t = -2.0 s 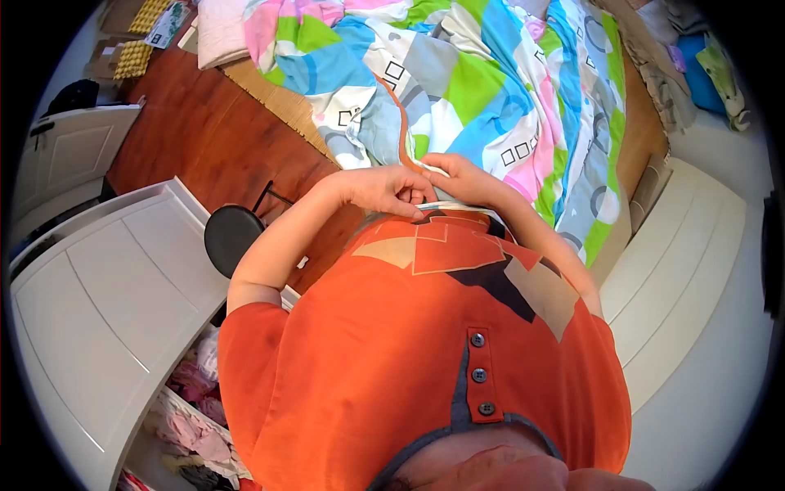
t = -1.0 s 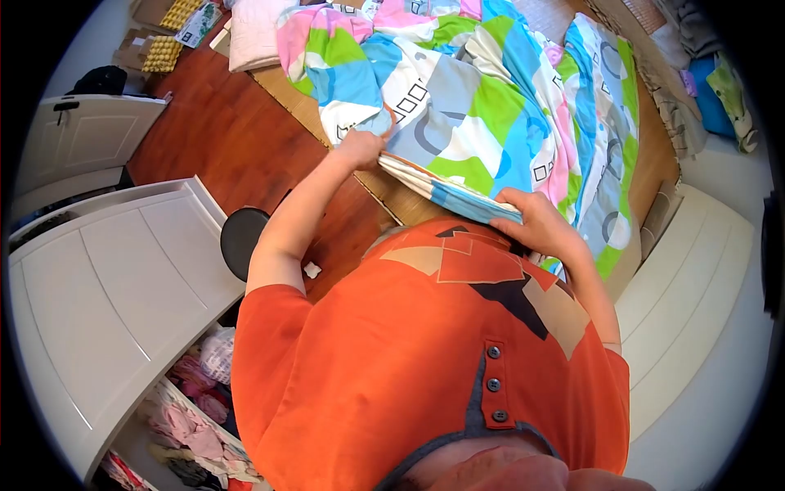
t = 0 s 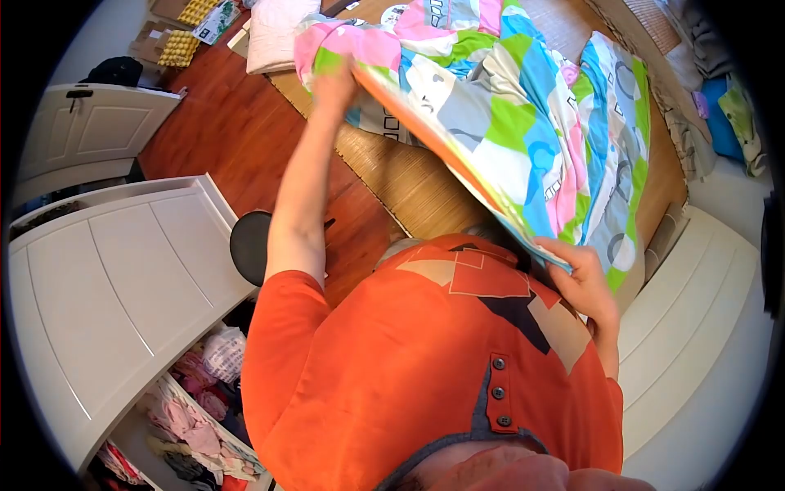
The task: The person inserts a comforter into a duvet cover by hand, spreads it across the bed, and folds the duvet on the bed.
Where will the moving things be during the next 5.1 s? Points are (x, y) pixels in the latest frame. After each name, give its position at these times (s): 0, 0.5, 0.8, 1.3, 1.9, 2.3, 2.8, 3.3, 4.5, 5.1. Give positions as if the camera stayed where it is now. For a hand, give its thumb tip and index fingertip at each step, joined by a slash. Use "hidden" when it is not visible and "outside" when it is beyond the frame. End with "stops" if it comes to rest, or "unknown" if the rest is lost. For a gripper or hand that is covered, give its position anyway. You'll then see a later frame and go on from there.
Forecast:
colorful patterned duvet: (503, 123) (484, 125) (479, 129) (487, 120) (516, 132) (549, 125) (505, 79) (495, 109) (562, 230) (545, 253)
left hand: (348, 68)/(347, 62) (365, 174)/(360, 163) (370, 181)/(363, 174) (330, 94)/(329, 89) (348, 145)/(353, 148) (338, 34)/(347, 37) (186, 23)/(200, 22) (432, 180)/(451, 143) (367, 84)/(344, 58) (517, 331)/(508, 324)
right hand: (555, 266)/(539, 243) (565, 265)/(543, 254) (571, 282)/(552, 271) (586, 295)/(570, 281) (632, 340)/(617, 323) (629, 313)/(622, 294) (556, 222)/(547, 210) (431, 162)/(431, 151) (551, 339)/(555, 331) (529, 339)/(528, 329)

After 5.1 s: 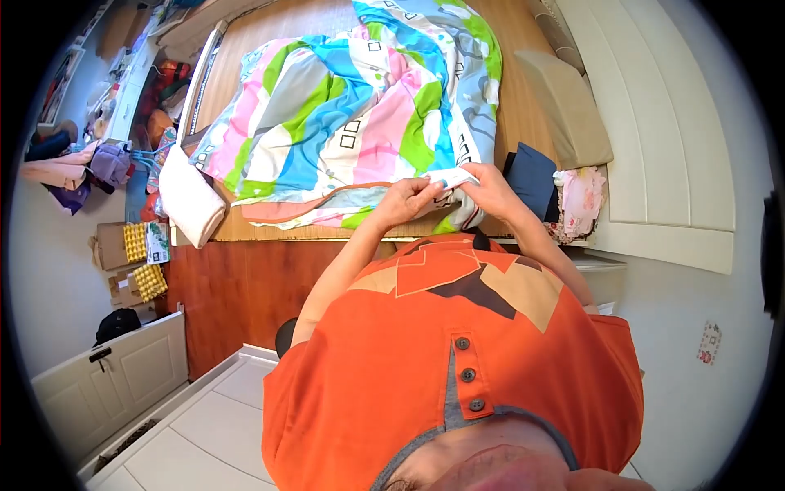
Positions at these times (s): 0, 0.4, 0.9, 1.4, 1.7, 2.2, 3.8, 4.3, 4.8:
colorful patterned duvet: (368, 123) (361, 118) (391, 122) (356, 133) (346, 135) (333, 130) (331, 138) (347, 121) (323, 122)
left hand: (439, 188)/(438, 195) (437, 181)/(444, 177) (449, 222)/(456, 216) (423, 225)/(422, 231) (421, 224)/(421, 231) (397, 198)/(395, 197) (249, 211)/(251, 200) (211, 214)/(222, 191) (332, 166)/(340, 155)
right hand: (462, 183)/(454, 178) (480, 177)/(476, 167) (510, 252)/(496, 224) (475, 239)/(466, 231) (480, 229)/(469, 227) (475, 219)/(480, 216) (628, 178)/(628, 176) (733, 158)/(741, 160) (366, 205)/(358, 168)

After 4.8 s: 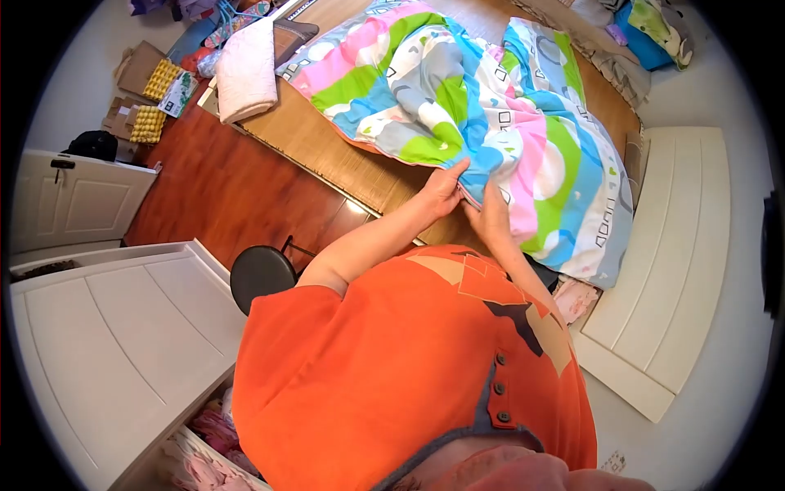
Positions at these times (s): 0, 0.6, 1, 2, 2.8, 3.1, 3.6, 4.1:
colorful patterned duvet: (485, 123) (453, 94) (455, 100) (455, 106) (377, 68) (389, 69) (431, 79) (421, 96)
left hand: (469, 161)/(474, 156) (436, 167)/(437, 175) (441, 169)/(442, 171) (452, 173)/(453, 175) (275, 119)/(275, 122) (292, 118)/(317, 111) (310, 72)/(312, 69) (214, 89)/(221, 92)
right hand: (464, 210)/(480, 178) (461, 176)/(463, 163) (455, 178)/(457, 168) (463, 185)/(465, 177) (572, 200)/(566, 178) (567, 193)/(563, 175) (509, 262)/(520, 249) (494, 235)/(488, 223)

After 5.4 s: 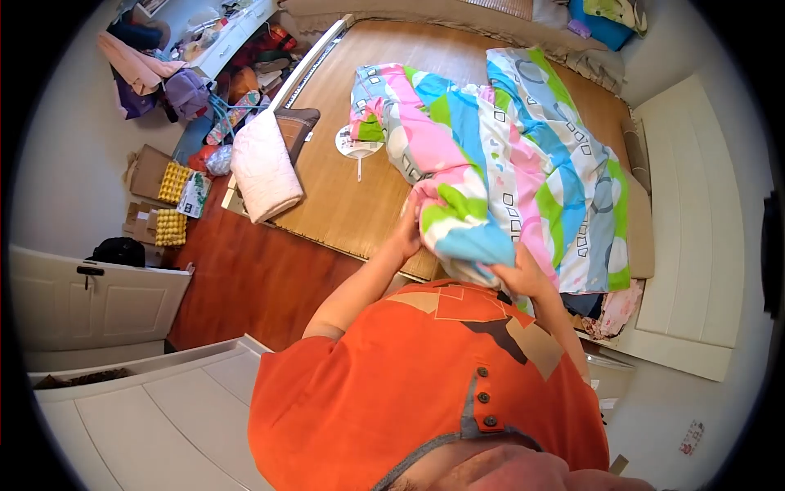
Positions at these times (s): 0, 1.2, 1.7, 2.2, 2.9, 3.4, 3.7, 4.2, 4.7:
colorful patterned duvet: (503, 172) (457, 176) (370, 154) (298, 146) (309, 151) (467, 182) stops
folded pale pink blanket: (265, 167) (265, 167) (265, 167) (265, 167) (265, 167) (265, 167) (257, 161) (251, 144) (178, 137)
left hand: (416, 194)/(443, 199) (268, 143)/(268, 140) (277, 182)/(280, 172) (262, 203)/(261, 181) (238, 213)/(240, 197) (198, 214)/(203, 212) (202, 201)/(209, 200) (192, 179)/(200, 180) (156, 136)/(166, 135)
right hand: (493, 261)/(485, 246) (448, 271)/(443, 264) (334, 187)/(339, 192) (274, 140)/(273, 146) (292, 116)/(298, 115) (236, 182)/(248, 167) (233, 181)/(240, 158) (231, 132)/(236, 127) (156, 146)/(161, 135)

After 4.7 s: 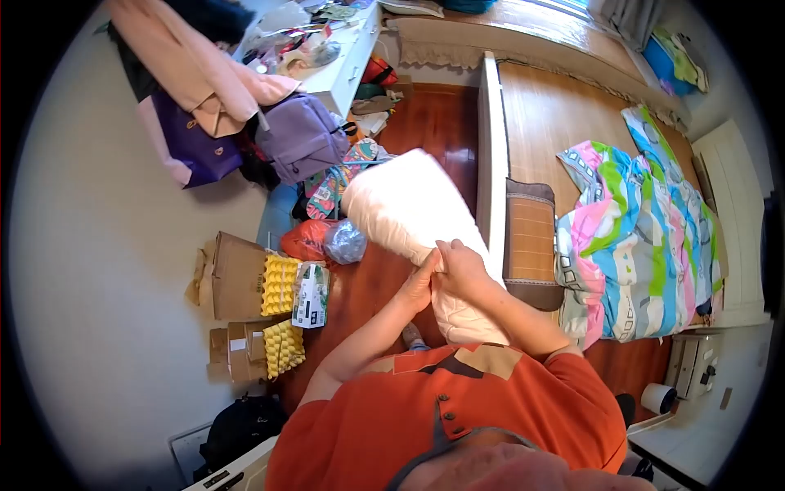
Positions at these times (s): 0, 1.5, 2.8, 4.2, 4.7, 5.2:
folded pale pink blanket: (432, 239) (483, 64) (537, 3) (524, 11) stops
left hand: (436, 251)/(447, 244) (452, 14)/(467, 20) outside (516, 49)/(523, 49) (520, 81)/(532, 84) (533, 93)/(537, 98)
right hand: (441, 273)/(443, 245) (504, 50)/(494, 58) outside (529, 74)/(538, 79) (532, 161)/(538, 173) (573, 164)/(583, 175)

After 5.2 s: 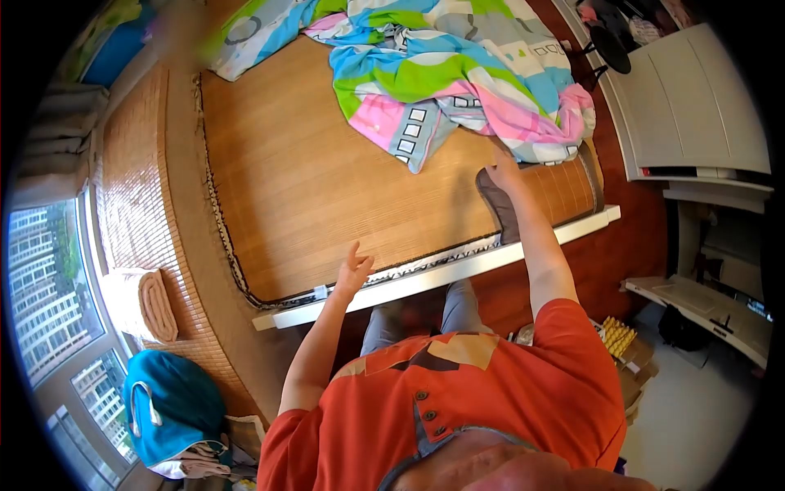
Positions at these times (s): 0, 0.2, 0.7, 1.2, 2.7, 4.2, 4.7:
colorful patterned duvet: (442, 68) (442, 68) (458, 85) (506, 65) (378, 293) (409, 229) (401, 217)
left hand: (371, 258)/(356, 243) (380, 259)/(365, 251) (422, 262)/(414, 258) (401, 187)/(436, 171) (186, 467)/(163, 440) (135, 408)/(124, 403) (295, 396)/(284, 391)
right hand: (489, 165)/(497, 146) (487, 141)/(493, 120) (482, 116)/(487, 102) (546, 253)/(520, 255) (467, 304)/(457, 292) (531, 230)/(529, 221) (535, 270)/(535, 261)

